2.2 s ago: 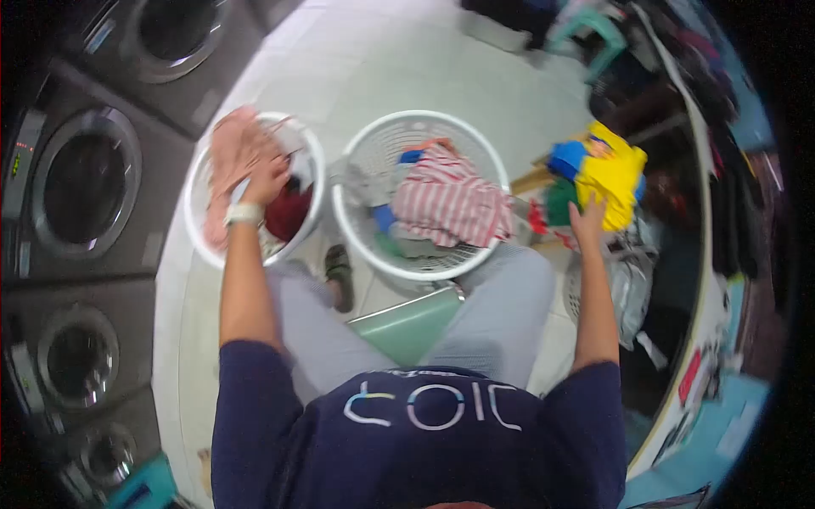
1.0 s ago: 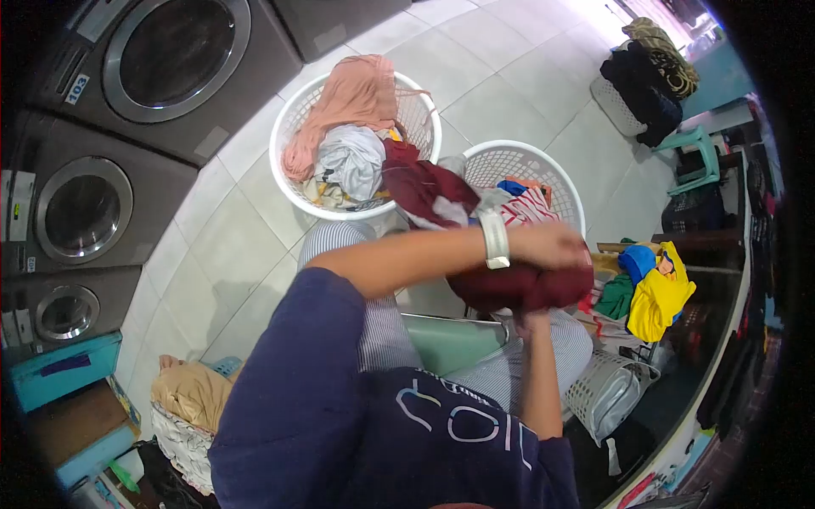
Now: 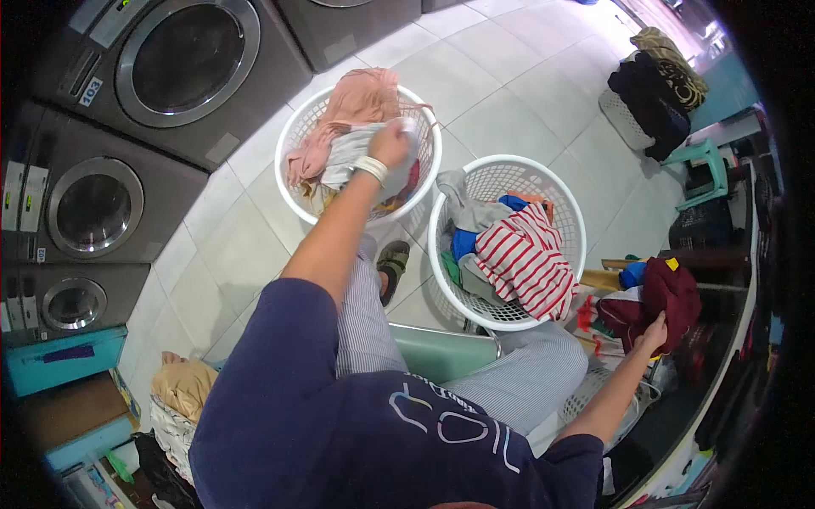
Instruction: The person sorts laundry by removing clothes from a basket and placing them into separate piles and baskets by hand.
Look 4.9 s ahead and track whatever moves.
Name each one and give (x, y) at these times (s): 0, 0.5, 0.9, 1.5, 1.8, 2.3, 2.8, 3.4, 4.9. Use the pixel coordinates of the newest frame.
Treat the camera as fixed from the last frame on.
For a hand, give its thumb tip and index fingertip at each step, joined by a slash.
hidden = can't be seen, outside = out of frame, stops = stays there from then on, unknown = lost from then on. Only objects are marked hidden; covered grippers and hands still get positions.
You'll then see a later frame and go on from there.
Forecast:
maroon garment with gray panels: (660, 303) (663, 320) (642, 291) (656, 296) (702, 315) (633, 295) stops
whitish gray garment: (369, 153) (582, 300) (694, 315) (710, 311) (760, 332) (680, 299) stops
dark red shirt: (410, 178) (410, 178) (410, 178) (410, 178) (410, 178) (377, 167) (545, 187) (570, 269) (491, 241)
left hand: (404, 134)/(403, 127) (494, 366)/(513, 356) (393, 160)/(392, 152) (359, 183)/(346, 152) (365, 186)/(347, 152) (348, 149)/(355, 134) (525, 185)/(537, 159) (526, 224)/(527, 211) (350, 138)/(352, 124)
right hand: (662, 308)/(656, 314) (616, 291)/(610, 282) (674, 318)/(688, 317) (717, 322)/(728, 328) unknown

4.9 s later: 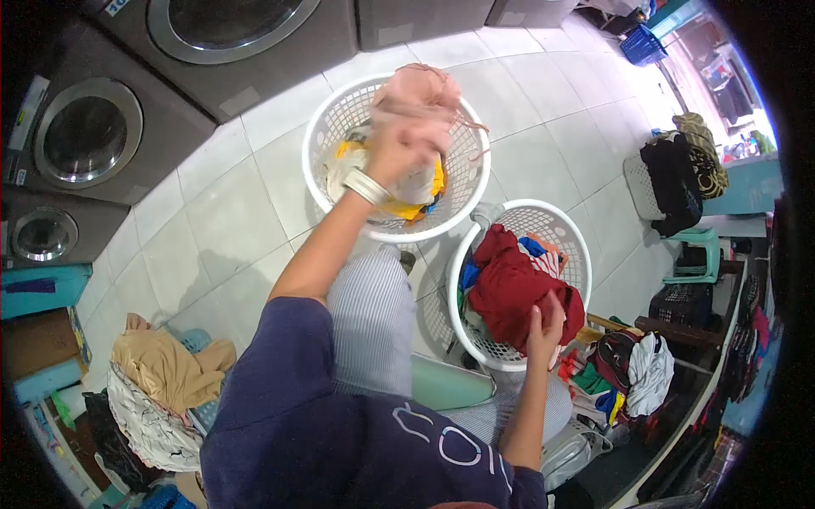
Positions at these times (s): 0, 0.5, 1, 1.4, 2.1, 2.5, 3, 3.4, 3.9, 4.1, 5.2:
dark red shirt: (520, 290) (497, 265) stops
peach pink garment: (418, 108) (602, 332) (523, 316) (469, 305) stops
beige and yellow garment: (363, 176) (363, 176) (389, 162) (571, 410) (550, 308) (538, 292) (516, 275) (497, 262) stops
golden yellow shirt: (414, 204) (414, 204) (414, 204) (414, 204) (389, 174) (388, 169) (473, 239) (587, 337) (548, 320) stops
gray jersey with blue and orange trim: hidden hidden hidden hidden hidden hidden (357, 166) (387, 172) (433, 192) (479, 239) (682, 410)
left hand: (428, 151)/(433, 134) (455, 169)/(460, 152) (416, 174)/(419, 165) (496, 464)/(539, 469) (424, 178)/(417, 169) (388, 197)/(374, 185) (453, 340)/(460, 333) (411, 169)/(404, 159) (481, 247)/(495, 245) (496, 309)/(511, 313) (375, 250)/(371, 243)
right hand: (534, 308)/(551, 294) (544, 338)/(571, 312) (509, 346)/(528, 316) (554, 355)/(577, 333) (545, 330)/(555, 324) (534, 313)/(542, 314) (478, 290)/(485, 269) (619, 331)/(640, 317) (500, 303)/(540, 268) (495, 285)/(530, 258) (720, 392)/(714, 384)

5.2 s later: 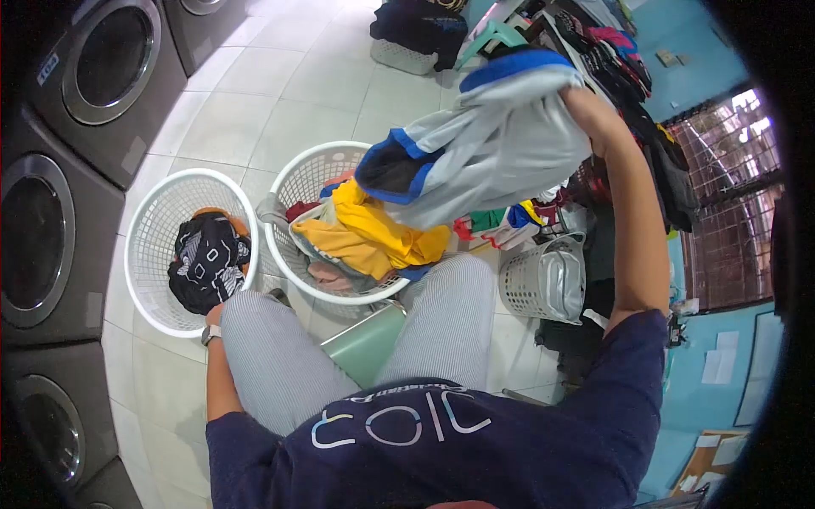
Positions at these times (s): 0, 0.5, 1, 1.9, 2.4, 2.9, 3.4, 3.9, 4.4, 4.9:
gray jersey with blue and orange trim: (484, 146) (446, 176) (336, 201) (264, 199) stops
black jersey with white print: (209, 261) (209, 261) (209, 261) (206, 270) (345, 246) (337, 278) (368, 310) (376, 238) (338, 243) (386, 270)
orange-brown garment: (229, 219) (229, 219) (229, 219) (229, 219) (226, 261) (208, 241) (339, 248) (342, 207) (306, 235) (306, 235)
bright red shirt: hidden hidden hidden (129, 279) (129, 279) (129, 279) (129, 279) (194, 279) (234, 236) (330, 205)
gray shirt: hidden hidden hidden hidden hidden hidden hidden hidden (139, 291) (211, 288)
white round laundry basket: (192, 252) (192, 253) (190, 252) (187, 267) stops
left hand: (235, 311)/(230, 310) (235, 308)/(231, 305) (238, 308)/(235, 304) (226, 248)/(225, 255) (199, 270)/(195, 273) (210, 249)/(215, 256) (205, 248)/(207, 241) (218, 274)/(214, 268) (235, 312)/(250, 298) (225, 299)/(214, 292)
right hand: (551, 88)/(543, 94) (523, 78)/(500, 77) (348, 247)/(360, 202) (311, 229)/(322, 182) (334, 199)/(340, 179) (298, 282)/(296, 218) (368, 267)/(371, 233) (362, 231)/(363, 164) (355, 260)/(350, 222) (368, 253)/(361, 226)

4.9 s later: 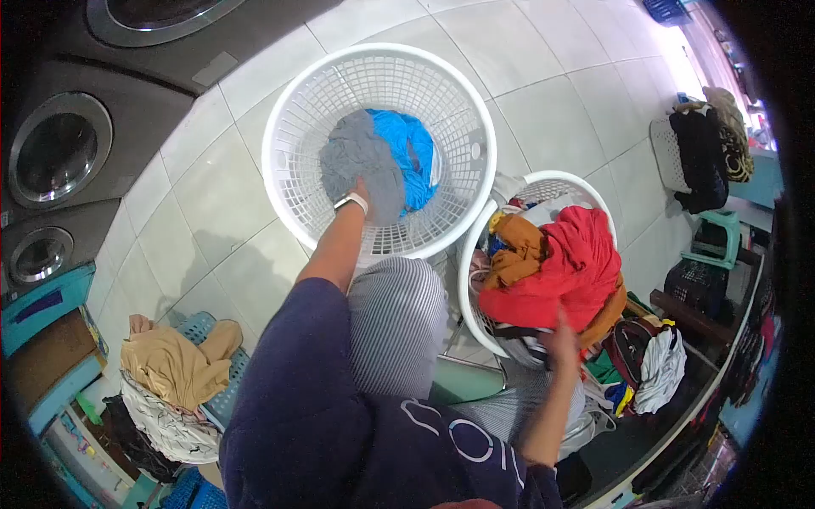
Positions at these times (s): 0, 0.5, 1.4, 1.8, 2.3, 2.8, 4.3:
black jersey with white print: (525, 344) (525, 360) outside outside (486, 506) (512, 405) (595, 452)
bright red shirt: (563, 271) (534, 193) stops
gray shirt: (360, 165) (404, 129) (568, 237) (571, 135) stops
bright blue jersey: (407, 155) (407, 155) (407, 155) (407, 155) (407, 155) (373, 153) (592, 355)
white round laundry basket: (537, 263) (537, 263) (537, 263) (546, 240) (547, 144) stops
left hand: (366, 193)/(360, 175) (408, 163)/(412, 160) (648, 347)/(637, 281) (519, 412)/(522, 383) (507, 392)/(512, 365) (379, 157)/(374, 157) (357, 171)/(346, 166)
right hand: (539, 337)/(556, 306) (526, 356)/(556, 316) outside outside (502, 508)/(527, 485) (555, 398)/(572, 392) (571, 394)/(589, 382)

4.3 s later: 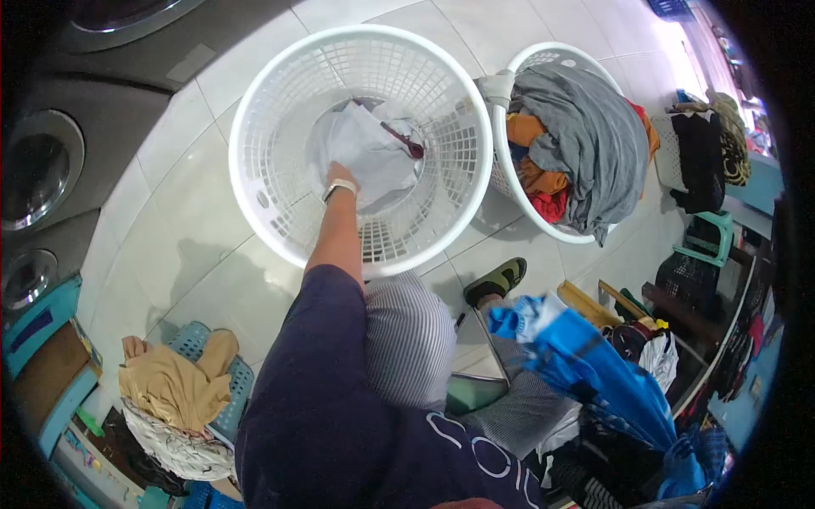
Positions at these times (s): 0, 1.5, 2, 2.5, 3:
black jersey with white print: (599, 464) (527, 403) (522, 397) (536, 417) (550, 476)
bright blue jersey: (599, 375) (555, 353) (556, 367) (572, 401) (592, 457)
light gray garment: (367, 153) (592, 167) stops
small gray garment: hidden (384, 158) (612, 234) (718, 332) (675, 496)
left hand: (354, 174)/(341, 167) (362, 182)/(333, 173) (506, 158)/(510, 121) (664, 267)/(676, 231) (516, 425)/(557, 422)
right hand: (577, 410)/(594, 398) (573, 431)/(571, 429) (558, 428)/(564, 423) (565, 433)/(578, 430) outside

